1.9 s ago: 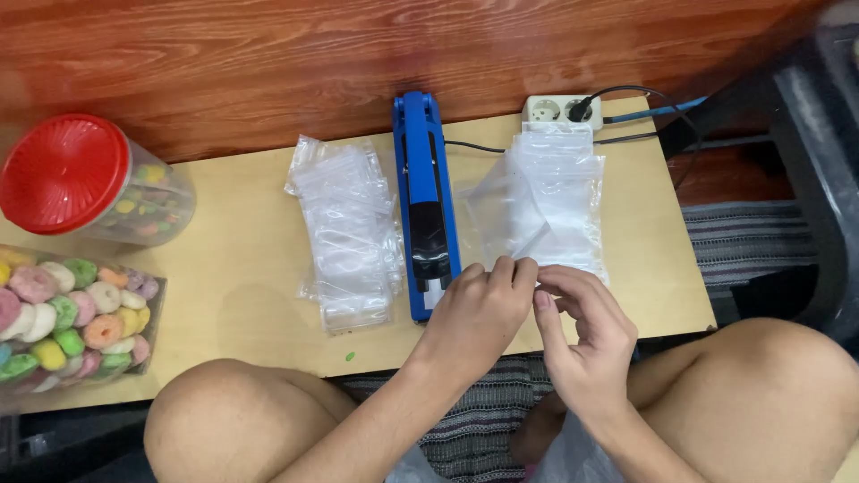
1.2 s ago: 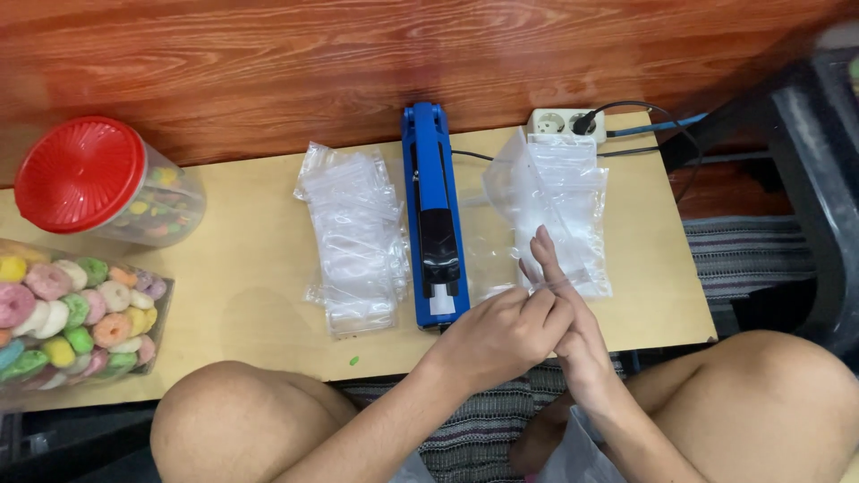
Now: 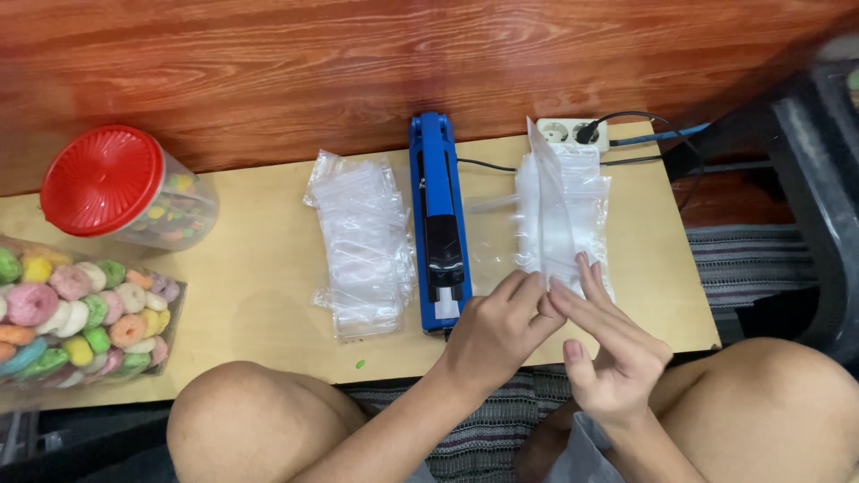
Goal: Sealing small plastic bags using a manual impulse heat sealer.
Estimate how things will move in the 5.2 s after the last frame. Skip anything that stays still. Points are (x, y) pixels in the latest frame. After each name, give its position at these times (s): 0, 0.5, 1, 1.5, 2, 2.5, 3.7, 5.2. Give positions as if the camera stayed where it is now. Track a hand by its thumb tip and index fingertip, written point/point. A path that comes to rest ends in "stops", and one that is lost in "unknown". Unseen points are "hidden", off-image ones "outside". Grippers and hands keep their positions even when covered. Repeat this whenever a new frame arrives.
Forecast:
clear zip plastic bag: (553, 208) (557, 234) (512, 257) (488, 267) stops
left hand: (541, 294)/(538, 310) (551, 324)/(534, 334) (443, 286)/(433, 326) (436, 245)/(428, 212) (443, 255)/(439, 221) (443, 254)/(440, 224) (446, 260)/(440, 229) (461, 299)/(434, 299)
right hand: (565, 338)/(557, 295) (555, 270)/(550, 256) (510, 285)/(520, 276) (489, 288)/(500, 283) (485, 286)/(493, 274) (483, 283)/(491, 270) (482, 285)/(495, 274) (482, 286)/(493, 277)

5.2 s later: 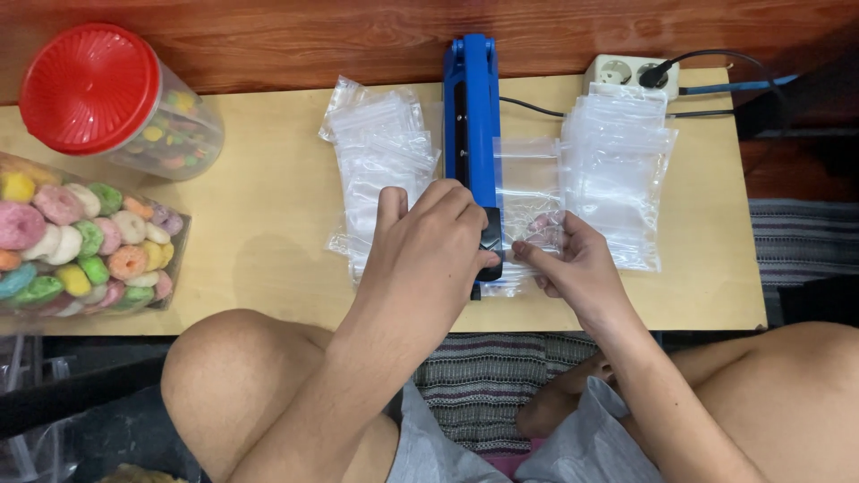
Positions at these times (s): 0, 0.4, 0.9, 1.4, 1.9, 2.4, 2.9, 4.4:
clear zip plastic bag: (526, 217) (527, 217) (527, 218) (528, 218) (527, 218) (526, 219) (528, 215) (567, 215)
left hand: (499, 256)/(468, 254) (490, 251)/(474, 249) (492, 256)/(473, 199) (485, 269)/(476, 197) (484, 268)/(471, 201) (484, 262)/(469, 198) (472, 159)/(433, 164) (639, 346)/(618, 314)
right hand: (516, 244)/(530, 235) (522, 238)/(534, 237) (543, 240)/(545, 244) (541, 245)/(535, 243) (543, 242)/(537, 242) (546, 241)/(539, 242) (544, 235)/(552, 247) (596, 240)/(588, 234)

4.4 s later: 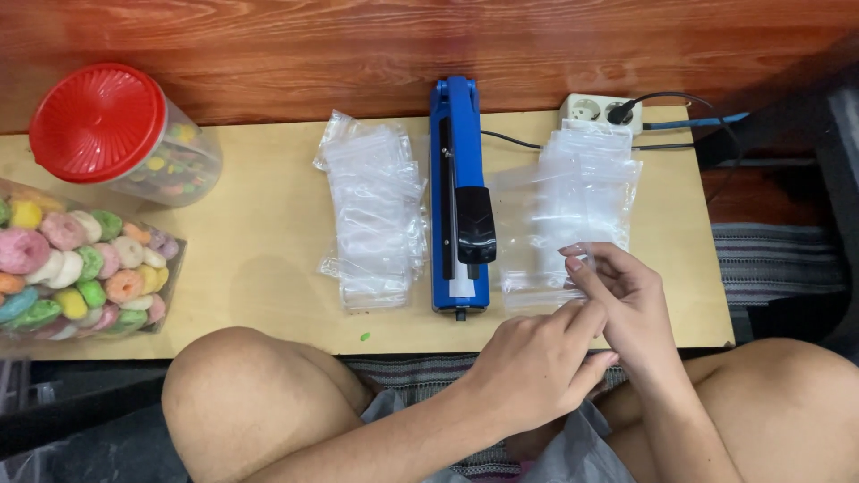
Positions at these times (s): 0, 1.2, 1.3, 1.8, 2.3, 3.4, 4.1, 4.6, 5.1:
clear zip plastic bag: (544, 239) (570, 223) (569, 223) (552, 227) (552, 234) (523, 232) (526, 235) (531, 244) (527, 248)
left hand: (611, 359)/(591, 330) (614, 315)/(585, 254) (613, 319)/(585, 253) (572, 285)/(542, 238) (568, 291)/(538, 242) (454, 319)/(470, 335) (452, 318)/(476, 334) (526, 330)/(538, 344) (559, 371)/(561, 375)
right hand: (571, 262)/(563, 255) (597, 263)/(589, 259) (597, 263)/(587, 257) (551, 290)/(549, 263) (552, 299)/(545, 270) (542, 282)/(539, 265) (543, 281)/(541, 266) (569, 267)/(562, 267) (557, 271)/(553, 280)

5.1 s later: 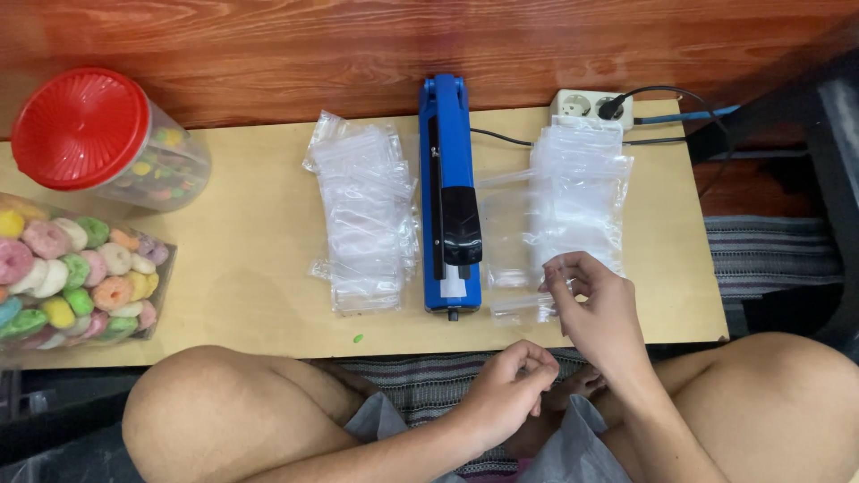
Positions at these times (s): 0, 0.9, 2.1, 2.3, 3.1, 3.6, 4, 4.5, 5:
clear zip plastic bag: (518, 246) (571, 249) (580, 243) (591, 264) (594, 269) (599, 272) (602, 282) (593, 283) (606, 286)
left hand: (551, 368)/(554, 372) (544, 325)/(521, 355) (553, 299)/(553, 299) (559, 307)/(557, 305) (553, 286)/(548, 267) (538, 278)/(539, 279) (538, 278)/(539, 279) (533, 260)/(535, 258) (511, 259)/(528, 275)
right hand: (548, 268)/(544, 277) (610, 260)/(601, 269) (616, 277)/(623, 277) (620, 265)/(616, 251) (620, 270)/(624, 261) (625, 270)/(631, 268) (623, 277)/(627, 272) (614, 276)/(614, 279) (627, 280)/(627, 284)

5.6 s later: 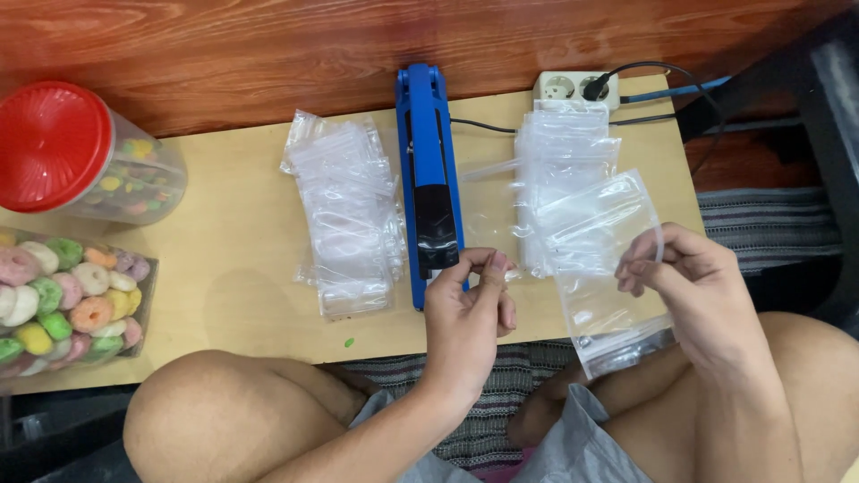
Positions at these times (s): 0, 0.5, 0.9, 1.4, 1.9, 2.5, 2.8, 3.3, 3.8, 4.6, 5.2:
clear zip plastic bag: (604, 272) (586, 278) (562, 272) (524, 272) (523, 254) (494, 245) (490, 244) (482, 242) stops
left hand: (501, 258)/(510, 273) (522, 269)/(532, 288) (565, 291)/(547, 240) (487, 256)/(524, 247) (496, 320)/(506, 366) (335, 239)/(366, 229) (411, 244)/(409, 189) (437, 255)/(439, 225) (448, 275)/(444, 244) (447, 282)/(443, 270) (439, 283)/(430, 297)
right hand: (629, 263)/(630, 267) (615, 271)/(616, 265) (559, 289)/(552, 264) (563, 278)/(560, 259) (550, 241)/(549, 252) (512, 241)/(508, 245) (506, 241)/(504, 242) (497, 237)/(499, 240) stops

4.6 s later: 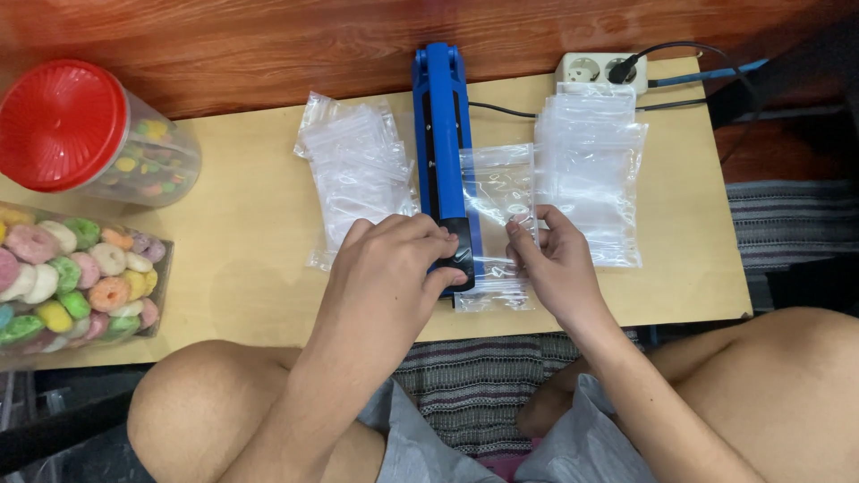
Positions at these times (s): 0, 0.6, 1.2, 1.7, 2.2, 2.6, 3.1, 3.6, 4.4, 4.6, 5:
clear zip plastic bag: (498, 228) (494, 231) (524, 231) (566, 240) (605, 244) hidden hidden hidden (608, 190) (558, 196) (558, 196)
left hand: (460, 271)/(456, 258) (451, 271)/(442, 285) (365, 208)/(400, 194) (489, 288)/(472, 278) (585, 309)/(588, 280) (572, 265)/(584, 237) (578, 278)/(596, 262) (566, 281)/(563, 278) (413, 193)/(409, 208) (390, 184)/(389, 200) (404, 212)/(404, 224)
right hand: (509, 222)/(511, 227) (511, 223)/(510, 229) (546, 226)/(546, 225) (582, 234)/(581, 237) (612, 231)/(606, 231) (686, 218)/(743, 146) (651, 217)/(631, 210) (614, 238)/(586, 241) (611, 186)/(612, 210) (568, 198)/(579, 195) (535, 203)/(562, 160)

